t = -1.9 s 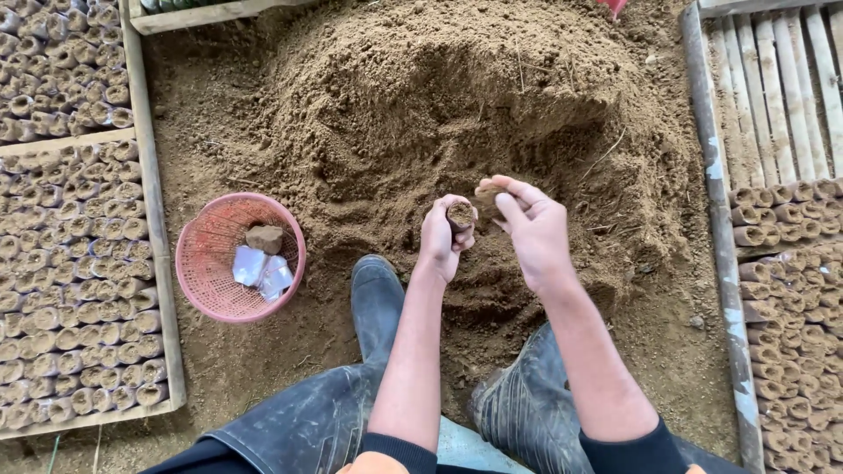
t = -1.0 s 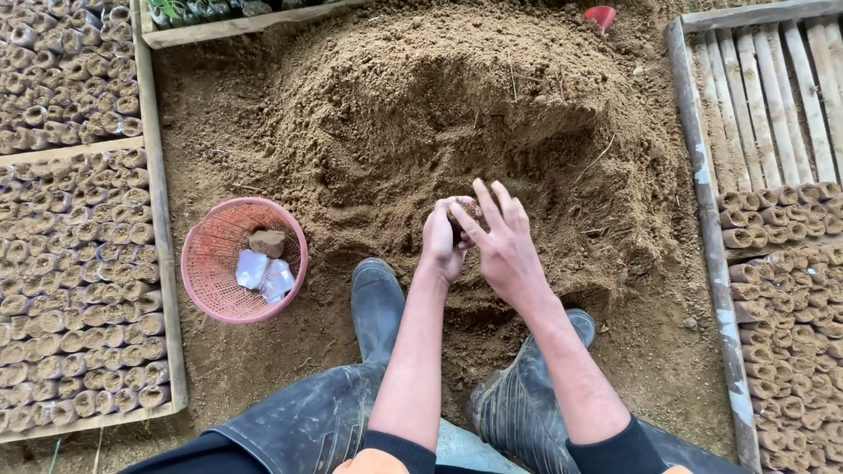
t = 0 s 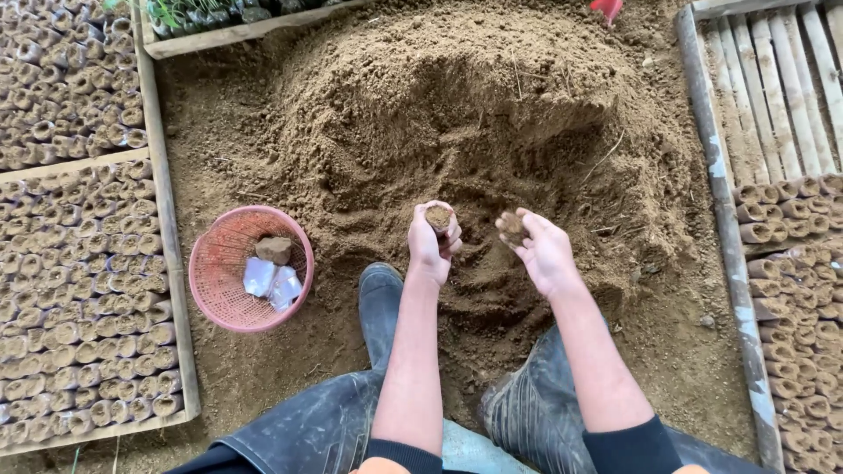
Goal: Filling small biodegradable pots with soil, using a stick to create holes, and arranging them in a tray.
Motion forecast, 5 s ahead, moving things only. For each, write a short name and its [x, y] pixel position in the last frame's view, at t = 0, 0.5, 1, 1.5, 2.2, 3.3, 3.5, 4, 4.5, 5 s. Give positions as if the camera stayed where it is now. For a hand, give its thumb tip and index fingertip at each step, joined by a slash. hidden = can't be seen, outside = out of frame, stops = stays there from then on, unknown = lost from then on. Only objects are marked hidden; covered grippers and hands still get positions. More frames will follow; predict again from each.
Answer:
small soil-filled plastic pot: [439, 219] [472, 223] [466, 222] [466, 230] [453, 226] [448, 226] [463, 224] [467, 224] [466, 234] [462, 236]
left hand: [430, 201]/[450, 211] [464, 205]/[480, 209] [457, 202]/[474, 208] [458, 206]/[476, 215] [442, 198]/[463, 207] [437, 212]/[450, 213] [451, 208]/[469, 208] [453, 210]/[477, 214] [457, 214]/[472, 221] [452, 214]/[470, 220]
right hand: [527, 218]/[519, 209] [495, 214]/[486, 196] [524, 228]/[480, 187] [511, 247]/[452, 214] [505, 243]/[444, 211] [517, 210]/[505, 193] [512, 221]/[507, 179] [494, 243]/[451, 220] [504, 239]/[461, 212] [503, 245]/[455, 215]

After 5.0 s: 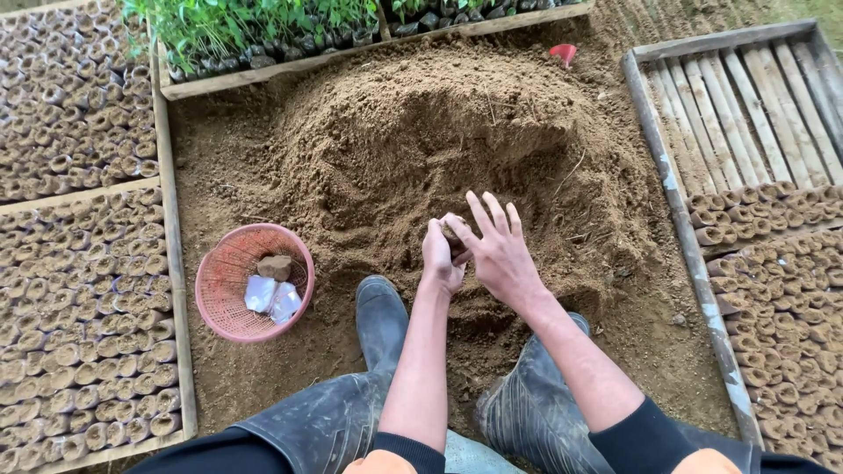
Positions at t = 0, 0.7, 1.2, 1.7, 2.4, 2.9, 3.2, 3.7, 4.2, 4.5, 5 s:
small soil-filled plastic pot: [453, 237] [477, 223] [566, 141] [515, 209] [493, 197] [482, 202] [470, 209] [460, 215] [408, 208] [424, 210] [464, 209]
left hand: [444, 218]/[459, 222] [444, 206]/[473, 229] [516, 160]/[482, 164] [506, 186]/[529, 209] [481, 177]/[499, 189] [468, 180]/[489, 188] [457, 189]/[474, 197] [443, 197]/[462, 203] [401, 193]/[413, 194] [414, 194]/[428, 195] [454, 193]/[468, 196]
right hand: [490, 242]/[446, 216] [479, 247]/[469, 225] [564, 172]/[563, 159] [520, 222]/[511, 194] [499, 208]/[489, 174] [487, 215]/[479, 181] [472, 222]/[467, 197] [463, 231]/[456, 208] [486, 262]/[481, 259] [484, 209]/[476, 203] [470, 187]/[468, 180]

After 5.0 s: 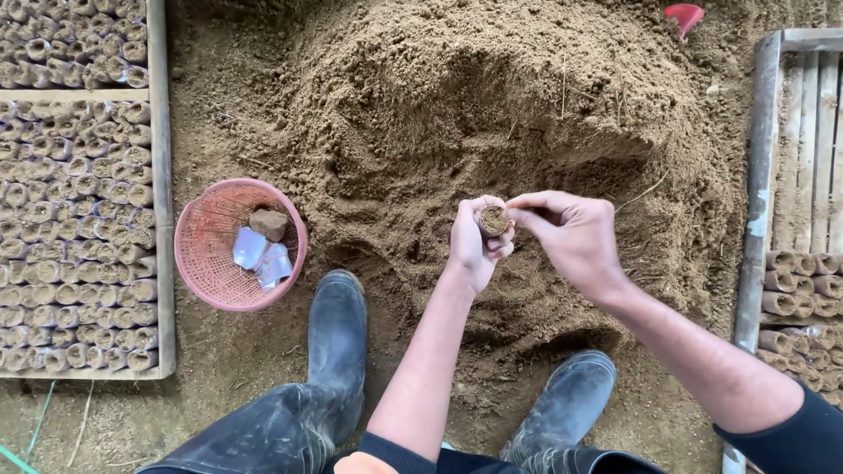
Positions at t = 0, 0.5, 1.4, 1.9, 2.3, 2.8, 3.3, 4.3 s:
small soil-filled plastic pot: [493, 221] [487, 225] [514, 219] [608, 239] outside outside outside outside
left hand: [486, 199]/[501, 206] [478, 201]/[500, 209] [489, 188]/[522, 199] [606, 188]/[604, 243] [527, 296]/[556, 291] [520, 297]/[548, 286] [507, 312]/[533, 286] [509, 305]/[514, 281]
right hand: [505, 214]/[504, 206] [506, 248]/[477, 214] [511, 244]/[510, 195] [586, 255]/[601, 223] outside outside outside outside

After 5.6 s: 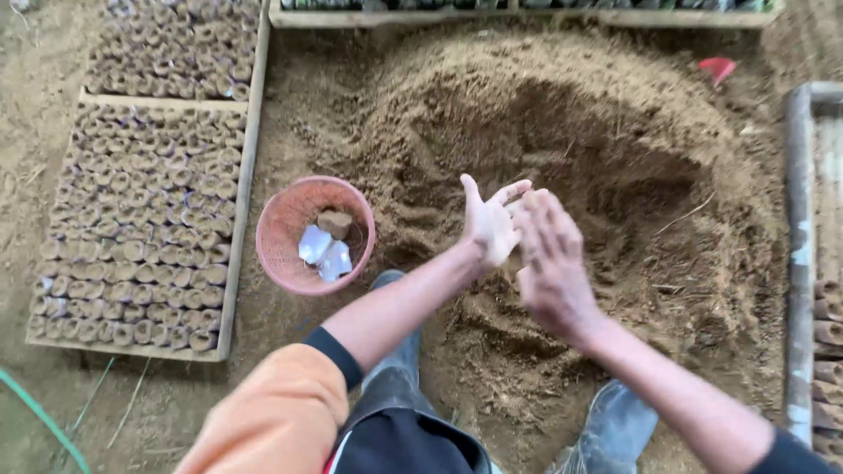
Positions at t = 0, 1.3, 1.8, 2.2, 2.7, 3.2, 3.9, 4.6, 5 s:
left hand: [462, 175]/[531, 184] [329, 244]/[320, 236] [316, 250]/[319, 253] [318, 249]/[309, 249] [327, 249]/[312, 243] [313, 254]/[308, 251] [313, 244]/[301, 248] [320, 244]/[306, 250] [315, 246]/[297, 249]
right hand: [541, 258]/[517, 209] [513, 277]/[504, 251] [529, 232]/[530, 224] [524, 235]/[528, 244] [519, 239]/[531, 262] [527, 240]/[537, 253] [516, 263]/[518, 253] stops

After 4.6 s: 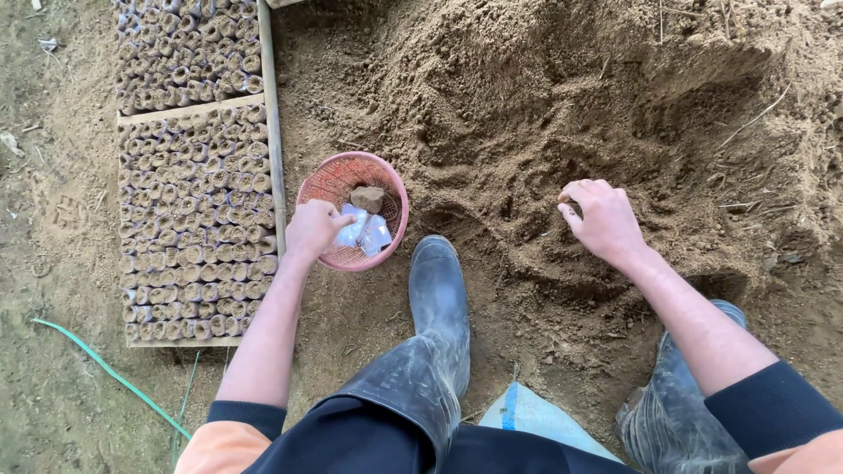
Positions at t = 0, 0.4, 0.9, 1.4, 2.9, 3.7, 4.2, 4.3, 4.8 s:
small clear plastic seedling bag: [348, 217] [344, 207] [346, 198] [588, 130] [629, 181] [651, 165] [639, 172] [639, 172] [632, 177]
left hand: [358, 221]/[346, 229] [354, 224]/[337, 229] [362, 195]/[361, 203] [595, 99]/[602, 133] [628, 187]/[631, 174] [608, 128]/[621, 127] [628, 143]/[637, 129] [630, 148]/[632, 130] [620, 140]/[626, 131]
right hand: [564, 207]/[563, 201] [564, 207]/[563, 203] [574, 202]/[573, 188] [615, 154]/[607, 160] [635, 184]/[633, 189] [678, 171]/[672, 173] [657, 184]/[656, 184] [656, 181]/[654, 185] [652, 179]/[644, 188]

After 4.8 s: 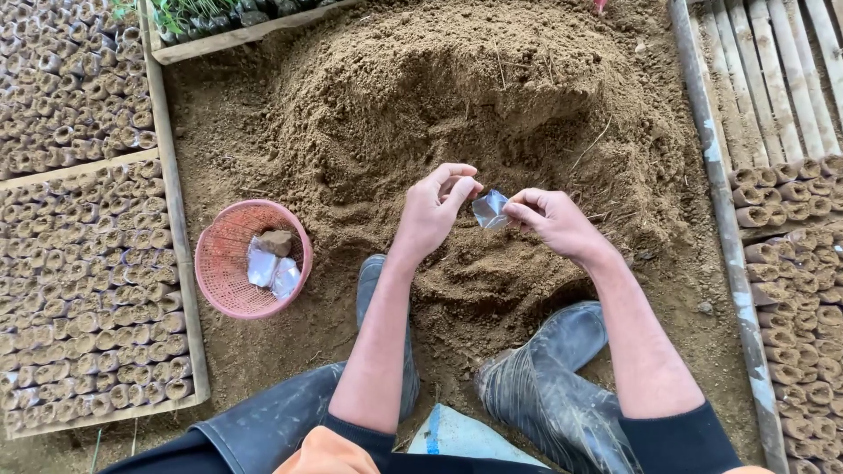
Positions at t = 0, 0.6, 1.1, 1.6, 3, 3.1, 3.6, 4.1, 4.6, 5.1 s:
small clear plastic seedling bag: [490, 209] [484, 228] [485, 241] [482, 225] [468, 211] [461, 206] [408, 157] [420, 107] [448, 176] [468, 225]
left hand: [470, 180]/[476, 171] [468, 183]/[474, 188] [487, 222]/[484, 192] [472, 210]/[467, 171] [462, 199]/[454, 178] [449, 190]/[443, 174] [397, 150]/[380, 129] [420, 90]/[409, 48] [462, 241]/[466, 237] [479, 247]/[479, 239]
right hand: [508, 209]/[505, 217] [494, 224]/[495, 233] [491, 234]/[492, 240] [491, 217]/[489, 224] [472, 209]/[474, 203] [464, 209]/[466, 197] [448, 249]/[471, 182] [484, 230]/[456, 204] [479, 198]/[488, 183] [489, 229]/[465, 201]

